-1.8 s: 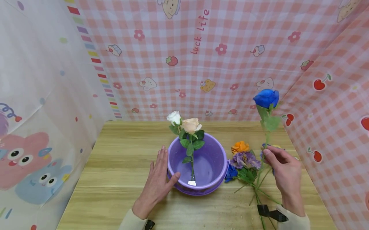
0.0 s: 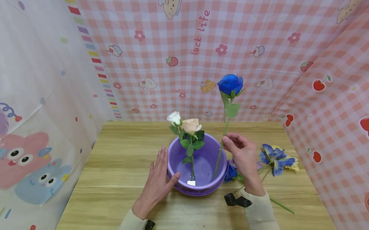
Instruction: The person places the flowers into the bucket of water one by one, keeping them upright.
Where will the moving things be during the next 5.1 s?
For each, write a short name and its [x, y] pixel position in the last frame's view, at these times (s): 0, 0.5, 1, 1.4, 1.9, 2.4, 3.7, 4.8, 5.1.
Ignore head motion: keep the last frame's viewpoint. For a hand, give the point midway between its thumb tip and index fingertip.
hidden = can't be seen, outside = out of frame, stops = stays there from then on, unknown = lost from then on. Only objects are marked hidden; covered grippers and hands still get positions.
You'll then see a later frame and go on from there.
blue rose: [228, 117] [217, 126] [211, 130] [207, 131] [205, 133] [201, 134] [203, 139] stops
right hand: [221, 136] [212, 143] [207, 148] [204, 148] [202, 150] [200, 152] [209, 150] [247, 156] [255, 160]

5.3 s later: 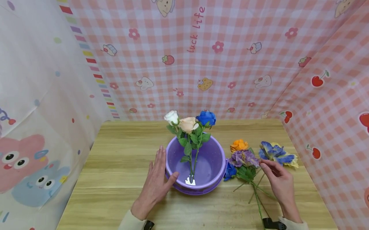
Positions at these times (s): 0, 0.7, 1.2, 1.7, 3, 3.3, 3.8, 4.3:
blue rose: [246, 176] [246, 176] [246, 176] [246, 177] [247, 170] [247, 167] [247, 159] [248, 152]
right hand: [258, 161] [258, 171] [258, 184] [257, 188] [260, 181] [259, 178] [258, 172] [256, 166]

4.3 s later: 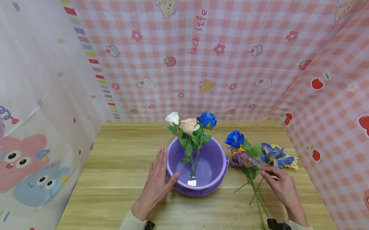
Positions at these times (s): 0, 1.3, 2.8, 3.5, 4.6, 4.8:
blue rose: [249, 153] [253, 130] [217, 131] [207, 134] [183, 141] [183, 143]
right hand: [257, 167] [248, 148] [212, 148] [206, 152] [190, 156] [190, 157]

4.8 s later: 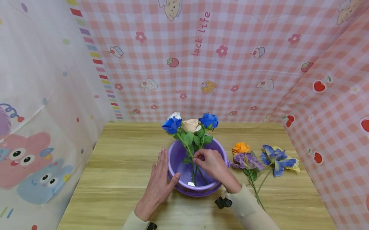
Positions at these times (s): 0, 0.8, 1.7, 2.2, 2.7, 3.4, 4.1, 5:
blue rose: [185, 143] [182, 145] [181, 154] stops
right hand: [192, 158] [192, 160] [199, 153] [215, 148] [236, 149] [257, 155] [259, 166] [252, 172]

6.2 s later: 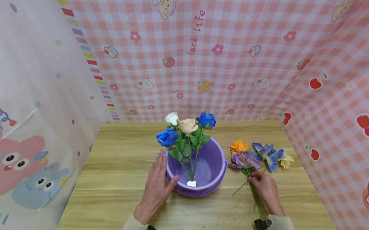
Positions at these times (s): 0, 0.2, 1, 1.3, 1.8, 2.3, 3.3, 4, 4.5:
purple iris: [244, 161] [245, 161] [246, 163] [246, 163] [247, 160] [247, 151] [243, 140] [234, 129] [229, 124]
right hand: [246, 173] [246, 174] [248, 179] [248, 179] [249, 177] [249, 168] [248, 155] [240, 145] [235, 141]

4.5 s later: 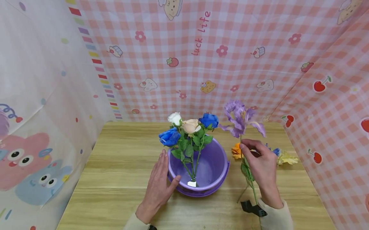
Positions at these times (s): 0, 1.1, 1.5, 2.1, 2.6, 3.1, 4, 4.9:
purple iris: [240, 125] [209, 116] [194, 123] [192, 135] [187, 138] [182, 140] [178, 141] [189, 134]
right hand: [238, 142] [210, 133] [198, 139] [196, 150] [194, 153] [188, 155] [185, 157] [192, 151]

